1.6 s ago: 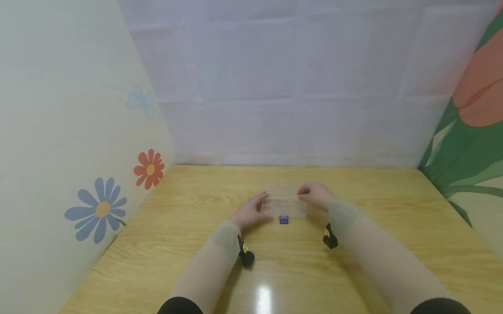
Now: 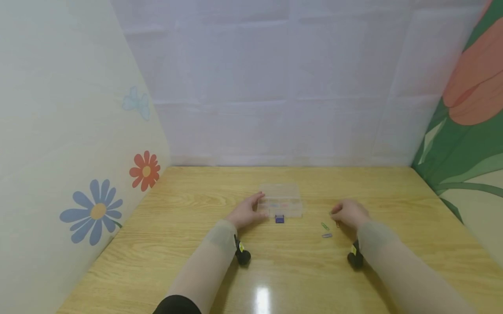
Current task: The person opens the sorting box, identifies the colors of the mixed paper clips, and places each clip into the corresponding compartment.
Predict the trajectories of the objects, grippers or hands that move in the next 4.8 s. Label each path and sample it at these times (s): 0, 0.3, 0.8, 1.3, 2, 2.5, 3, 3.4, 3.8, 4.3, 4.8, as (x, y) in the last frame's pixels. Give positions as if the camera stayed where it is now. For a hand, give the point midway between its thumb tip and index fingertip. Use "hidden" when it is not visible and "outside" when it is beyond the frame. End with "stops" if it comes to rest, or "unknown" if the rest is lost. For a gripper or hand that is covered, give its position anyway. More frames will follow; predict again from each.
green paper clip: (331, 215) (329, 215) (327, 210) (318, 203) (301, 197) (294, 198) (294, 200) stops
right hand: (324, 216) (324, 217) (320, 212) (311, 204) (296, 198) (287, 198) (285, 199) (295, 198) (307, 202) (326, 212) (334, 220)

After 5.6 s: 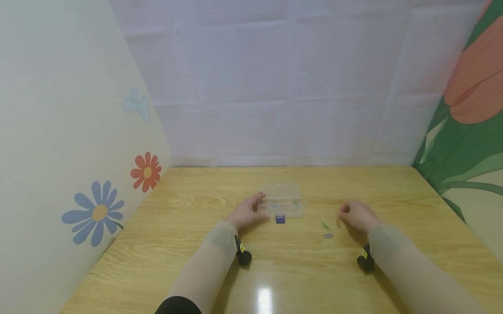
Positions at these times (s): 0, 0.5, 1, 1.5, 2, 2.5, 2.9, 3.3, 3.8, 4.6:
pink paper clip: (337, 214) (330, 209) (317, 202) (297, 196) (285, 198) (284, 202) (285, 203) (285, 203) (285, 203) hidden
right hand: (331, 216) (323, 210) (311, 203) (291, 197) (279, 198) (276, 199) (287, 199) (307, 206) (319, 227) (317, 226)

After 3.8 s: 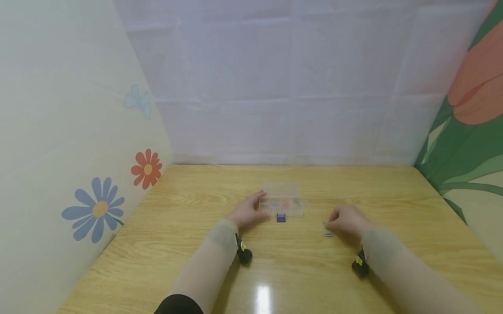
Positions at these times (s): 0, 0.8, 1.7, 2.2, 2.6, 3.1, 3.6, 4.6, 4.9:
green paper clip: (325, 225) (324, 224) (314, 211) (303, 197) (296, 195) (295, 198) (296, 201) (296, 201) hidden
right hand: (320, 226) (318, 225) (307, 211) (297, 198) (290, 196) (288, 197) (293, 199) (317, 231) (321, 235)

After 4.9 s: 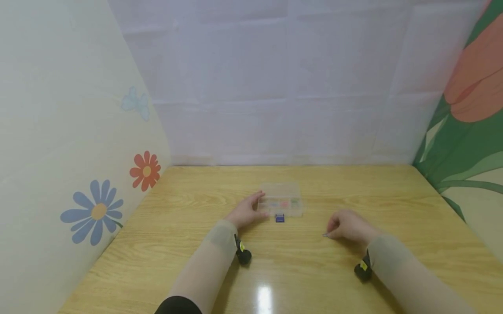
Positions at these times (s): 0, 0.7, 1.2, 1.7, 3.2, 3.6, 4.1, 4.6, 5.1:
blue paper clip: (325, 235) (319, 227) (307, 214) (293, 204) (274, 202) stops
right hand: (320, 235) (312, 228) (301, 216) (288, 205) (274, 198) (288, 200) (310, 204) (331, 209) (340, 215)

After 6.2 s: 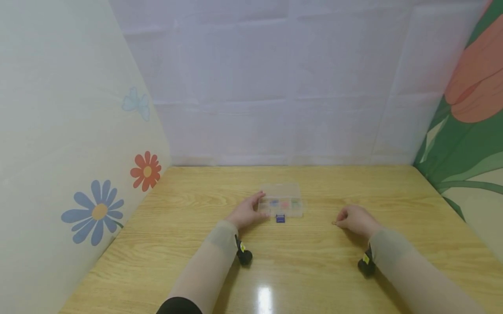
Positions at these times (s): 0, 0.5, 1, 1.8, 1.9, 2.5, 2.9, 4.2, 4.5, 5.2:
red paper clip: (334, 223) (326, 212) (311, 203) (275, 196) (271, 196) (263, 199) (265, 205) stops
right hand: (329, 224) (319, 215) (304, 204) (269, 199) (265, 198) (258, 198) (266, 198) (321, 205) (335, 209) (347, 218)

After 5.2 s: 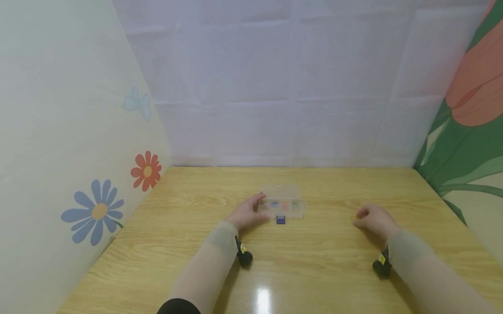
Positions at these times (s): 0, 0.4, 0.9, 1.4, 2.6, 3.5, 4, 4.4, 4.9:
yellow paper clip: (354, 221) (352, 218) (336, 212) (321, 207) (276, 205) (276, 209) stops
right hand: (347, 220) (345, 220) (329, 215) (314, 209) (271, 205) (270, 205) (287, 203) (308, 203) (333, 207)

